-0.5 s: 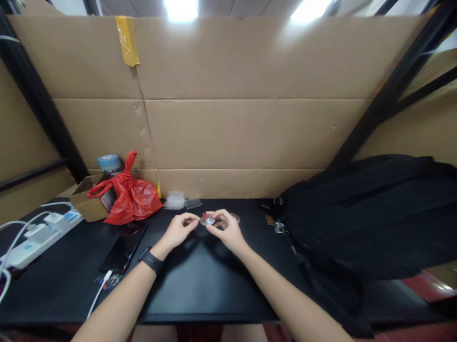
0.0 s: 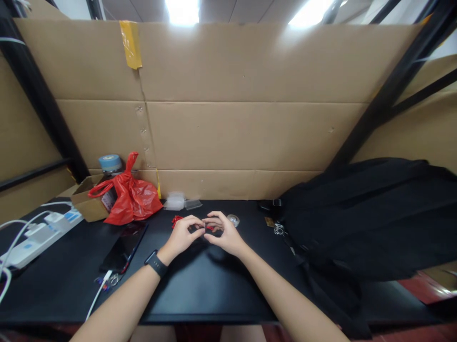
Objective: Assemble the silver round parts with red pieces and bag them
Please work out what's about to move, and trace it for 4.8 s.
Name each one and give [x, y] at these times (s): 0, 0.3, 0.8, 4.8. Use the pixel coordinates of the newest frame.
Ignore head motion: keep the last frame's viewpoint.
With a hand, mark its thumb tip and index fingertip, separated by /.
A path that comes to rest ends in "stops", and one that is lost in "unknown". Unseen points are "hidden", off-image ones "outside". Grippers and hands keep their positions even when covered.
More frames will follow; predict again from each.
silver round disc: [210, 227] [207, 224] [232, 218] [231, 225]
left hand: [204, 230]/[205, 231] [199, 223]/[200, 226] [172, 218]/[173, 221] unknown
right hand: [206, 237]/[208, 218] [208, 233]/[210, 216] [232, 222]/[229, 216] [220, 335]/outside

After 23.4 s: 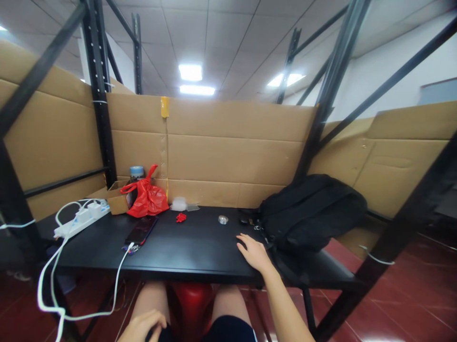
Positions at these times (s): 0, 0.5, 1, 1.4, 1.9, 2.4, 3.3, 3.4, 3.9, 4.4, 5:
silver round disc: [223, 219] [223, 219] [223, 219] [225, 219] [224, 218] [203, 213] [201, 213] [202, 214] [204, 217] [203, 225] [208, 231]
small red piece: hidden hidden hidden hidden hidden [195, 211] [199, 214] [200, 214] [200, 216] [204, 222] [208, 232]
right hand: [240, 244]/[237, 238] [241, 245]/[238, 240] [222, 217]/[221, 211] [226, 223]/[223, 217] [225, 220]/[224, 214] [203, 218]/[204, 210] [202, 220]/[204, 208] [202, 220]/[204, 209] [205, 215]/[204, 218] [208, 220]/[207, 222] [225, 222]/[223, 218]

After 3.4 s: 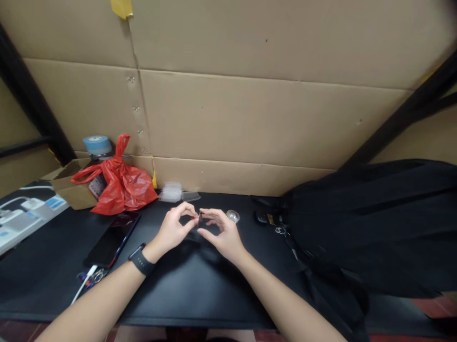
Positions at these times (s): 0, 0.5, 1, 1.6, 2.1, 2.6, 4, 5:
silver round disc: [199, 219] [203, 222] [201, 231] [208, 238] [208, 238] [208, 238] [208, 238] hidden
silver round disc: [233, 217] [233, 217] [233, 217] [231, 216] [231, 214] [206, 218] [205, 227] [205, 223]
small red piece: [196, 219] [197, 222] [203, 228] [209, 235] [209, 235] [209, 235] hidden hidden
left hand: [197, 220]/[196, 217] [198, 221]/[197, 220] [203, 235]/[206, 228] [172, 215]/[175, 213] [177, 211]/[177, 213] [198, 219]/[199, 220] [203, 231]/[205, 227] [199, 219]/[200, 221]
right hand: [199, 231]/[203, 212] [205, 222]/[202, 225] [208, 225]/[207, 229] [232, 218]/[230, 213] [231, 217]/[229, 212] [207, 227]/[206, 212] [206, 224]/[205, 229] [206, 222]/[207, 223]

